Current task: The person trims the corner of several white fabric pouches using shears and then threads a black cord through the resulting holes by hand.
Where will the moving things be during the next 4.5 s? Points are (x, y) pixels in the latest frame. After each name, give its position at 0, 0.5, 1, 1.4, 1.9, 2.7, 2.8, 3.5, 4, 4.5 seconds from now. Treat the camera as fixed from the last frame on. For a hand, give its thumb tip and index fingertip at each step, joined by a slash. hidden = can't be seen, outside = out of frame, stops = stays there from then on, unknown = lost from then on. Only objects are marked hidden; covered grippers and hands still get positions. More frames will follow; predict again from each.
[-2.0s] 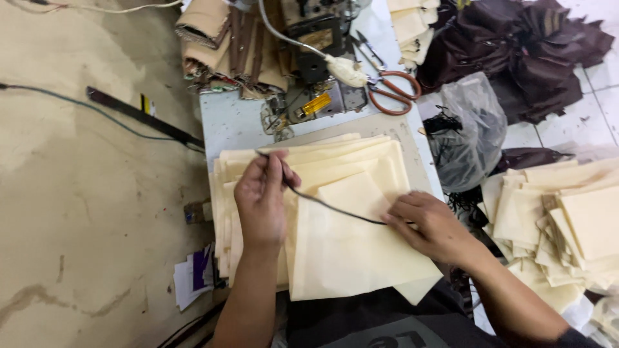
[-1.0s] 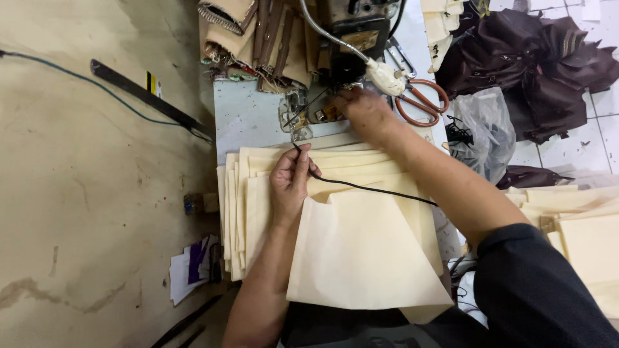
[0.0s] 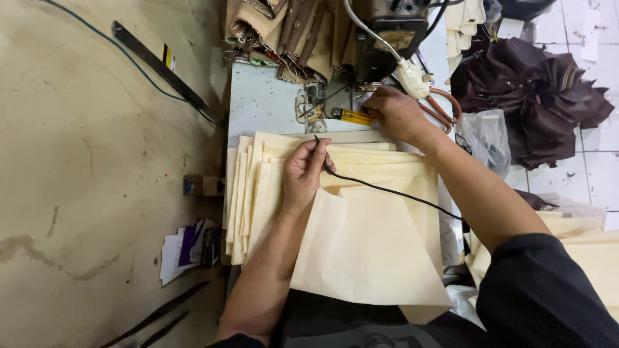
black cord: (385, 190) (385, 189) (403, 226) (410, 225) (393, 233) (386, 237) (384, 236) (397, 226) (404, 227) (406, 230)
metal safety pin: hidden hidden (391, 122) (403, 189) (387, 210) (383, 223) (381, 219) (411, 200) (408, 202) (402, 202)
left hand: (322, 146)/(327, 140) (322, 146)/(327, 141) (359, 195)/(354, 175) (398, 201)/(399, 197) (382, 212)/(384, 209) (387, 223)/(390, 219) (384, 220)/(388, 213) (393, 208)/(394, 197) (397, 207)/(404, 196) (401, 210)/(408, 203)
right hand: (369, 112)/(365, 107) (374, 110)/(370, 106) (391, 124)/(391, 118) (408, 199)/(405, 186) (394, 215)/(395, 208) (388, 226)/(384, 220) (388, 224)/(382, 217) (407, 208)/(414, 202) (406, 214)/(411, 206) (403, 215)/(407, 205)

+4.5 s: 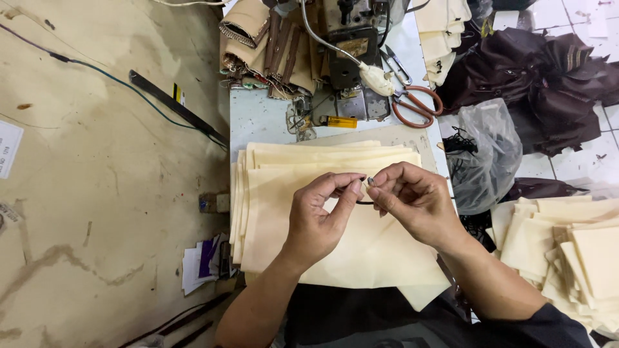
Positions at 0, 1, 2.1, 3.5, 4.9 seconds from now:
metal safety pin: (369, 183) (370, 191) (369, 189) (350, 192) (349, 200)
left hand: (359, 185)/(365, 179) (354, 195)/(359, 190) (352, 193)/(358, 190) (336, 188)/(338, 194) (341, 202)/(343, 204)
right hand: (372, 194)/(374, 185) (372, 202)/(376, 194) (372, 200)/(373, 193) (362, 198)/(359, 189) (356, 199)/(354, 196)

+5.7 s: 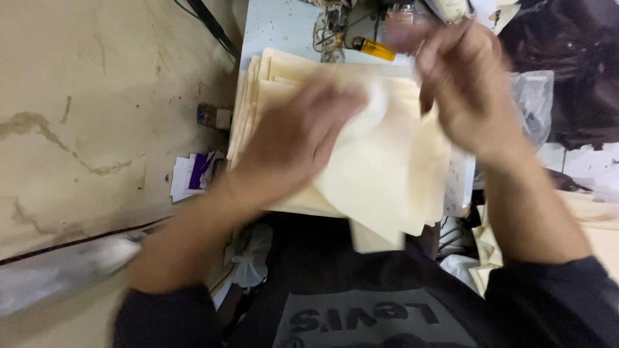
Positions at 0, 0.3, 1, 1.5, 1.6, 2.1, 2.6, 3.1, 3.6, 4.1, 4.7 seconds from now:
black cord: hidden hidden hidden (467, 139) (465, 141) (454, 146) (446, 150) (444, 160) (441, 172) (463, 165) (465, 167)
cream fabric pouch: (368, 164) (419, 66) (394, 120) (424, 71) (430, 78) (409, 42) (405, 81) (402, 105) (407, 101) (417, 103) (415, 102)
metal safety pin: hidden hidden hidden (469, 20) (466, 32) (417, 102) (407, 125) (398, 143) (411, 138) (424, 132) (419, 137)
left hand: (351, 104)/(365, 96) outside/(375, 4) (365, 132)/(363, 112) (374, 82)/(362, 51) (401, 103)/(365, 45) (367, 1)/outside (351, 116)/(374, 89) (390, 126)/(396, 123) (403, 137)/(411, 128) (415, 130)/(422, 126) (411, 128)/(424, 128)
right hand: (429, 58)/(436, 57) outside (392, 96)/(396, 95) (484, 17)/(492, 34) (478, 30)/(485, 42) (438, 99)/(445, 105) (464, 86)/(471, 102) (410, 150)/(409, 151) (408, 156)/(411, 158) (431, 138)/(433, 140) (426, 147)/(421, 140)

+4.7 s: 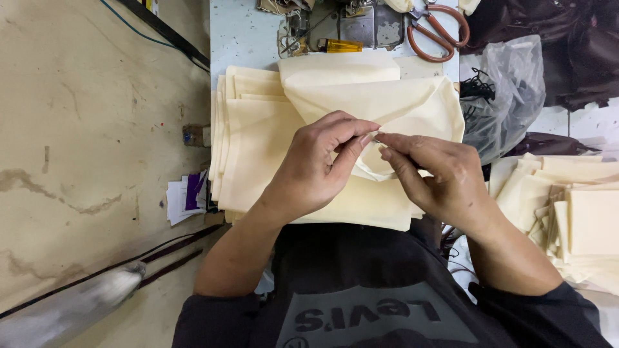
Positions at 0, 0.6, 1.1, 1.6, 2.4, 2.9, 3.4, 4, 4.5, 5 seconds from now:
metal safety pin: (377, 140) (380, 139) (383, 139) (381, 143) (379, 145) (387, 142) (383, 144) (384, 149) (393, 145) (388, 156)
left hand: (366, 134)/(379, 131) (362, 140)/(376, 139) (361, 146)/(374, 135) (364, 148)/(377, 139) (369, 151)/(380, 135) (366, 148)/(374, 147) (368, 147)/(376, 146) (371, 152)/(377, 148) (375, 162)/(369, 158) (373, 155)/(370, 159)
right hand: (385, 149)/(379, 143) (391, 142)/(392, 145) (394, 146)/(404, 143) (388, 156)/(395, 153) (391, 153)/(391, 128) (397, 153)/(395, 144) (392, 154)/(393, 136) (390, 159)/(385, 138) (393, 155)/(394, 151) (395, 167)/(385, 128)

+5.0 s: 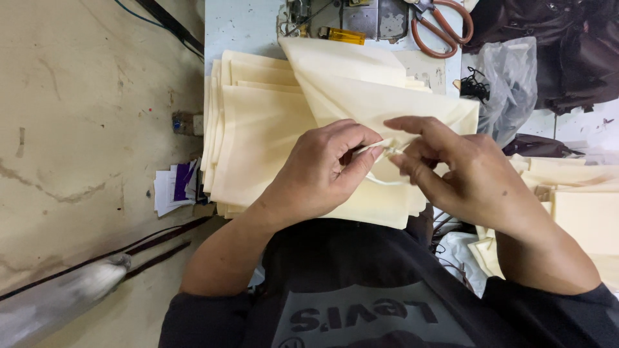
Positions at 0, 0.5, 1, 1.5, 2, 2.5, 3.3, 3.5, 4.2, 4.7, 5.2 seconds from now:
black cord: hidden hidden hidden hidden hidden hidden (439, 164) hidden hidden hidden (399, 167)
cream fabric pouch: (375, 99) (373, 100) (370, 104) (369, 106) (366, 105) (358, 104) (364, 107) (365, 107) (358, 105) stops
left hand: (378, 150)/(375, 154) (377, 151)/(382, 146) (379, 153)/(383, 150) (376, 153)/(374, 157) (381, 157)/(386, 152) (379, 162)/(387, 155) (381, 159)/(375, 167) (384, 160)/(381, 163) (378, 161)/(380, 164) (380, 156)/(383, 156) (374, 155)/(380, 151)
right hand: (400, 163)/(392, 122) (400, 159)/(400, 146) (395, 160)/(400, 151) (396, 161)/(404, 154) (392, 163)/(397, 157) (394, 167)/(399, 160) (396, 167)/(403, 162) (397, 167)/(404, 165) (389, 169)/(395, 157) (399, 164)/(389, 150) (396, 157)/(396, 157)

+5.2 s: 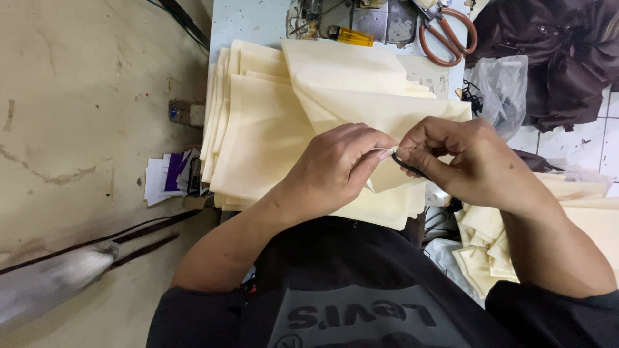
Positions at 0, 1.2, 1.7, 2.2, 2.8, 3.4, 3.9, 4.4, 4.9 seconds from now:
black cord: (407, 166) (403, 150) hidden hidden (416, 165) (447, 161) (433, 166) (419, 172) (407, 149)
cream fabric pouch: (368, 102) (368, 101) (394, 90) (379, 91) (391, 90) (390, 101) (388, 100) (401, 99) (394, 98)
left hand: (385, 152)/(390, 149) (379, 150)/(386, 146) (344, 148)/(369, 124) (385, 147)/(387, 146) (371, 141)/(372, 148) (378, 151)/(379, 143) (390, 154)/(389, 153) (372, 137)/(369, 147) (391, 151)/(394, 145)
right hand: (405, 156)/(404, 156) (399, 156)/(399, 157) (416, 136)/(419, 135) (392, 153)/(390, 155) (401, 168)/(411, 152) (410, 152)/(418, 156) (400, 161)/(406, 160) (426, 151)/(437, 155) (412, 155)/(420, 156)

